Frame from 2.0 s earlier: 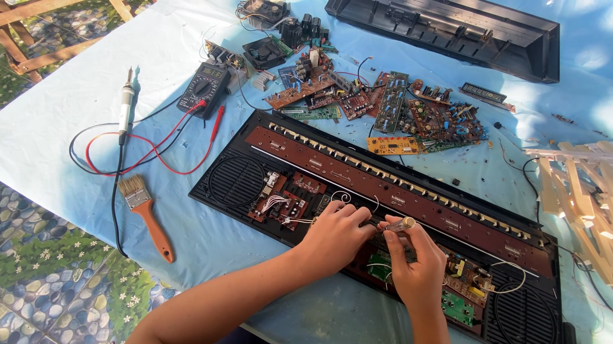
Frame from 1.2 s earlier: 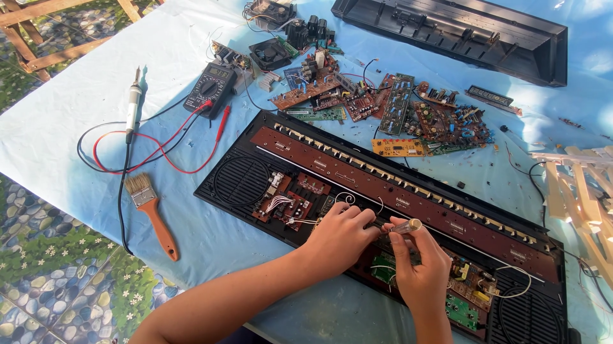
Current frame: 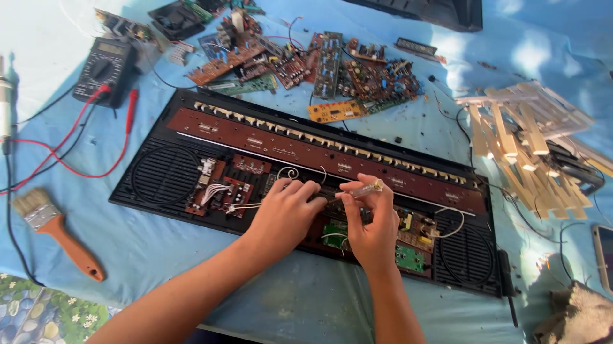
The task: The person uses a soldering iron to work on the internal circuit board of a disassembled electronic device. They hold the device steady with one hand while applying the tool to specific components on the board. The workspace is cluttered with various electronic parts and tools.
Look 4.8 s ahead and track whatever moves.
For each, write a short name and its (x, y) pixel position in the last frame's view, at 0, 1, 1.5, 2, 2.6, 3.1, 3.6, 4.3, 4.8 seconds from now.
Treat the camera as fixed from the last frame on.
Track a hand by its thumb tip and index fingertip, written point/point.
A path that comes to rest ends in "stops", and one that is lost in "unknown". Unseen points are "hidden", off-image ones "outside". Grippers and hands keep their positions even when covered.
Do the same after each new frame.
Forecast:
right hand: (349, 195)/(360, 175) (357, 194)/(368, 172) (354, 193)/(362, 181) (352, 192)/(353, 186) (348, 195)/(345, 191) (348, 194)/(345, 190) (350, 196)/(346, 192) stops

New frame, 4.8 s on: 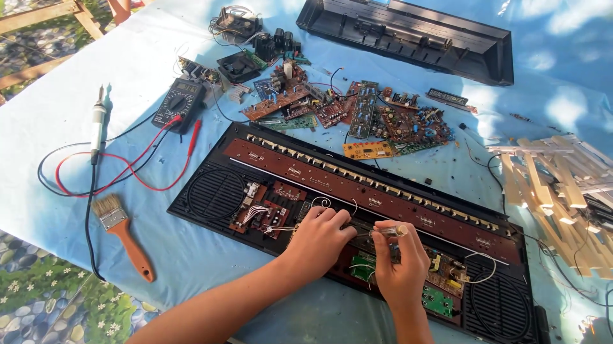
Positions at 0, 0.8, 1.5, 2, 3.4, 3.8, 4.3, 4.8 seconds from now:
clear-handled screwdriver: (388, 231) (391, 230) (392, 228) (393, 228) (394, 229) (389, 226) (375, 237) (380, 227)
right hand: (378, 233)/(376, 228) (378, 234)/(378, 228) (380, 231)/(378, 230) (381, 231)/(380, 228) (380, 231)/(381, 229) (380, 234)/(382, 218) (363, 240)/(374, 240) (373, 237)/(367, 228)

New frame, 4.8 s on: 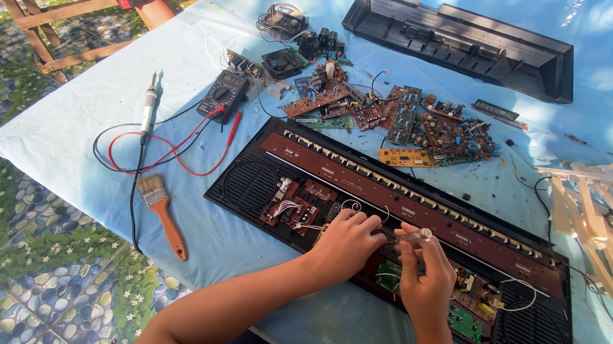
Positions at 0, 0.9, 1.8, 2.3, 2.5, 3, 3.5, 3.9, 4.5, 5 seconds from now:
clear-handled screwdriver: (413, 237) (404, 241) stops
right hand: (404, 246)/(398, 236) (396, 246)/(395, 241) (393, 244)/(393, 242) stops

